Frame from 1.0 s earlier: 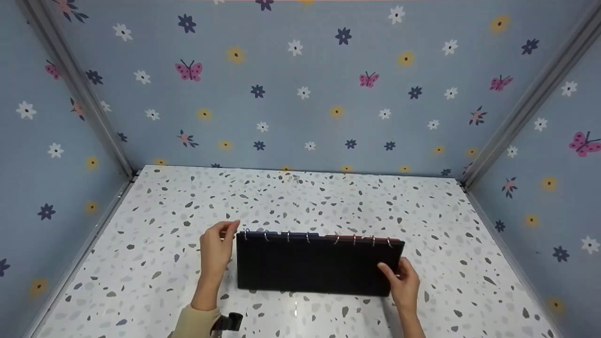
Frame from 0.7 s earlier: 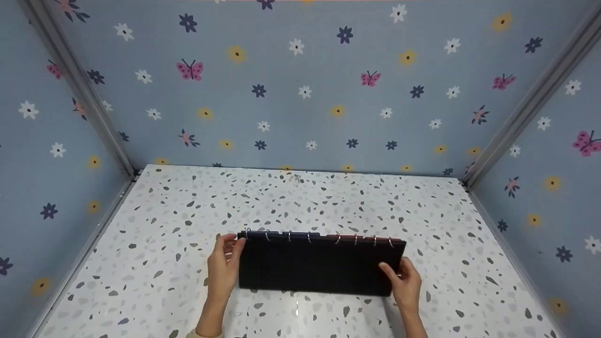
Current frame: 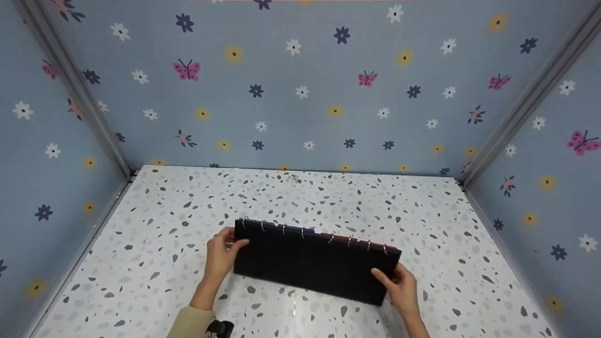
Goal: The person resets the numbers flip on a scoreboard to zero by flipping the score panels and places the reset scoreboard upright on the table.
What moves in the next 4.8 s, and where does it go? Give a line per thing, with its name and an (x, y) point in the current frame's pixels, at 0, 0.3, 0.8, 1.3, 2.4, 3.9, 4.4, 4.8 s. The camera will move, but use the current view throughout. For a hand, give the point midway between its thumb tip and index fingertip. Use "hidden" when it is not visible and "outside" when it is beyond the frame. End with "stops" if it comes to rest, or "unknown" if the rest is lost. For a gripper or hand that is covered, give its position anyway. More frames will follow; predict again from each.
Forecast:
flip scoreboard with red and blue number cards: (314, 262) (306, 259) (303, 259) (302, 259) (301, 253) (311, 250) (322, 251) (323, 254)
left hand: (239, 230) (237, 213) (236, 211) (258, 235) (269, 198) (300, 297) (273, 286) (262, 269)
right hand: (369, 261) (356, 274) (353, 282) (367, 271) (336, 290) (353, 241) (357, 220) (360, 212)

